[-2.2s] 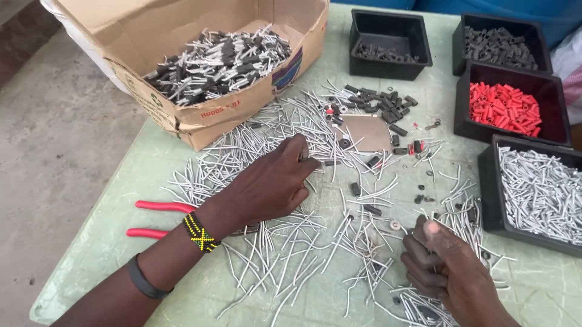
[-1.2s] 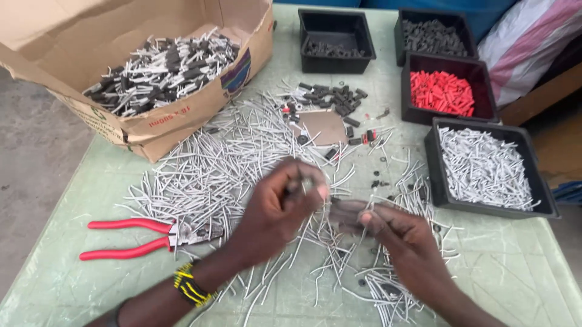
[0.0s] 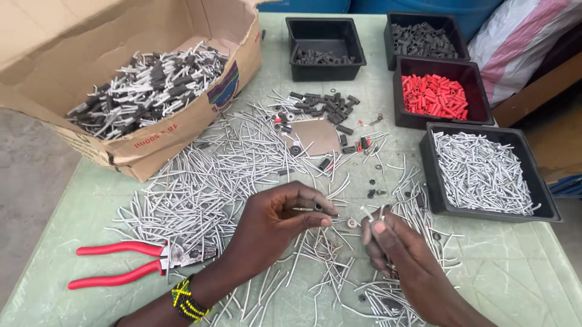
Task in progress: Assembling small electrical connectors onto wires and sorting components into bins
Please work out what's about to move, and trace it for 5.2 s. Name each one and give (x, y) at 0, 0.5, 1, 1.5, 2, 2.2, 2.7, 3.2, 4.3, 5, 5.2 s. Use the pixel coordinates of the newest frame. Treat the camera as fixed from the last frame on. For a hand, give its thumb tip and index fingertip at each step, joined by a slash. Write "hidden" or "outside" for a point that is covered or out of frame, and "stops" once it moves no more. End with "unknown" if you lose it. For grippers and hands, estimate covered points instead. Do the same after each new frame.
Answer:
black connector sleeve: (320, 209) (313, 219) (323, 239) (329, 240) (337, 250) (333, 252) (313, 233) (320, 240) stops
bunch of short white wires: (373, 215) (335, 237) (336, 248) (338, 242) (350, 255) (347, 260) (335, 238) (341, 241) stops
left hand: (332, 223)/(331, 209) (306, 219)/(304, 212) (324, 245)/(320, 233) (330, 246)/(319, 230) (340, 258)/(334, 240) (337, 260)/(335, 247) (318, 236)/(317, 227) (326, 245)/(324, 235) (323, 244)/(322, 234) (321, 239)/(320, 230) (325, 242)/(324, 233)
right hand: (377, 226)/(363, 248) (349, 253)/(333, 253) (343, 260)/(345, 274) (346, 254)/(325, 224) (351, 241)/(336, 234) (350, 245)/(333, 232) (357, 249)/(350, 236) (356, 245)/(360, 232) (353, 253)/(345, 229) (378, 241)/(356, 232) (374, 244)/(353, 234)

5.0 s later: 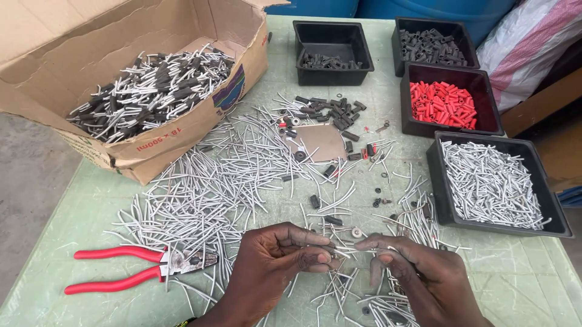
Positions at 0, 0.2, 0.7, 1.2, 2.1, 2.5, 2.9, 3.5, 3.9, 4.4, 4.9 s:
black connector sleeve: (327, 249) (329, 252) (324, 245) (324, 246) (325, 251) (324, 250) (315, 241) (316, 243) (325, 263) (322, 254) (339, 246)
bunch of short white wires: (345, 252) (346, 255) (348, 249) (344, 250) (345, 255) (340, 254) (339, 245) (340, 244) (335, 263) (331, 257) (334, 244)
left hand: (325, 253)/(325, 243) (329, 256)/(329, 246) (327, 251)/(320, 238) (325, 251)/(320, 240) (327, 255)/(323, 244) (320, 253)/(320, 244) (315, 244)/(313, 237) (324, 252)/(315, 241) (335, 270)/(329, 258) (329, 259)/(333, 245) (319, 255)/(318, 233)
right hand: (386, 258)/(362, 247) (382, 262)/(359, 250) (367, 269)/(363, 234) (397, 262)/(374, 233) (369, 265)/(368, 253) (368, 270)/(357, 258) (371, 257)/(368, 249) (374, 252)/(367, 240) (358, 265)/(350, 259) (355, 273)/(340, 262) (363, 261)/(356, 250)

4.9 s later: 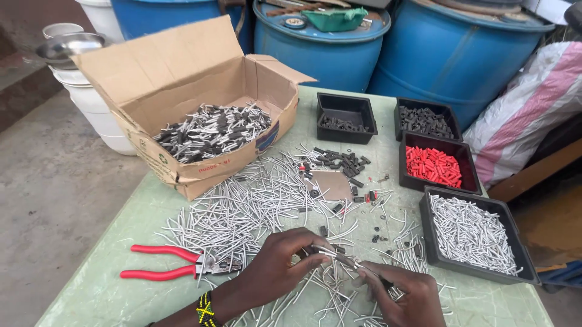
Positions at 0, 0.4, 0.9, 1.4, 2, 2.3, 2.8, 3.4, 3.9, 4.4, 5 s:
black connector sleeve: (344, 260) (329, 240) hidden hidden hidden hidden hidden hidden hidden hidden hidden
bunch of short white wires: (340, 258) (335, 243) hidden hidden hidden hidden hidden hidden hidden hidden hidden
black connector sleeve: hidden hidden hidden hidden (287, 194) (268, 196) (271, 209) (299, 241) (300, 245) (300, 247) (305, 253)
bunch of short white wires: hidden hidden hidden hidden hidden hidden (303, 220) (350, 259) (337, 258) (336, 257) (324, 257)
left hand: (329, 261)/(328, 246) (307, 233)/(317, 235) (234, 123)/(237, 111) (306, 147)/(314, 150) (266, 202)/(289, 191) (243, 208)/(267, 190) (259, 214)/(272, 201) (289, 245)/(300, 236) (295, 249)/(301, 238) (298, 251)/(301, 243) (300, 257)/(310, 246)
right hand: (362, 277)/(358, 269) (364, 267)/(356, 249) (397, 246)/(371, 241) (356, 277)/(341, 281) (336, 288)/(327, 265) (287, 240)/(283, 219) (306, 226)/(300, 219) (335, 258)/(332, 247) (322, 263)/(315, 250) (334, 264)/(333, 256) (339, 267)/(343, 259)

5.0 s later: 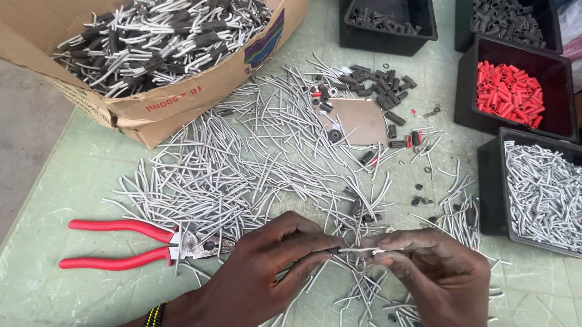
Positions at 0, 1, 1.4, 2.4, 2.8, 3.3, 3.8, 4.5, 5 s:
black connector sleeve: (333, 250) (334, 250) (332, 252) (333, 255) (326, 252) (305, 224) (312, 228) (320, 237) (324, 246)
bunch of short white wires: (358, 250) (357, 250) (355, 254) (348, 260) (345, 256) (328, 226) (336, 230) (351, 240) (345, 250)
left hand: (325, 256)/(340, 240) (322, 256)/(338, 241) (317, 260)/(335, 245) (320, 259)/(336, 245) (320, 256)/(331, 241) (305, 232)/(313, 217) (310, 235)/(319, 221) (317, 240)/(327, 230) (324, 254)/(335, 243)
right hand: (378, 260)/(383, 248) (361, 263)/(376, 242) (370, 263)/(375, 248) (352, 274)/(354, 253) (350, 267)/(352, 243) (357, 238)/(357, 229) (353, 245)/(355, 238) (378, 256)/(376, 240) (369, 262)/(360, 255)

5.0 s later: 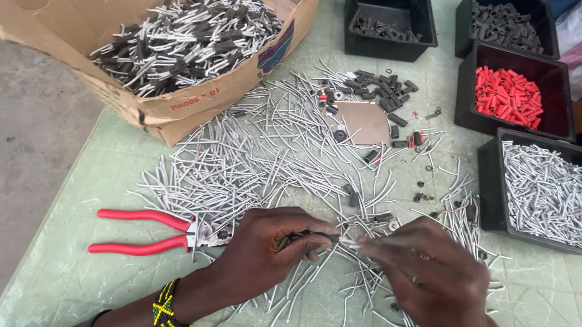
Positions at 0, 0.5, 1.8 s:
black connector sleeve: (329, 237) (329, 240) (333, 253)
bunch of short white wires: (348, 242) (350, 245) (349, 257)
left hand: (329, 245)/(339, 235) (324, 239)/(335, 235) (336, 261)/(339, 246)
right hand: (371, 253)/(362, 245) (383, 246)/(373, 234) (351, 267)/(356, 262)

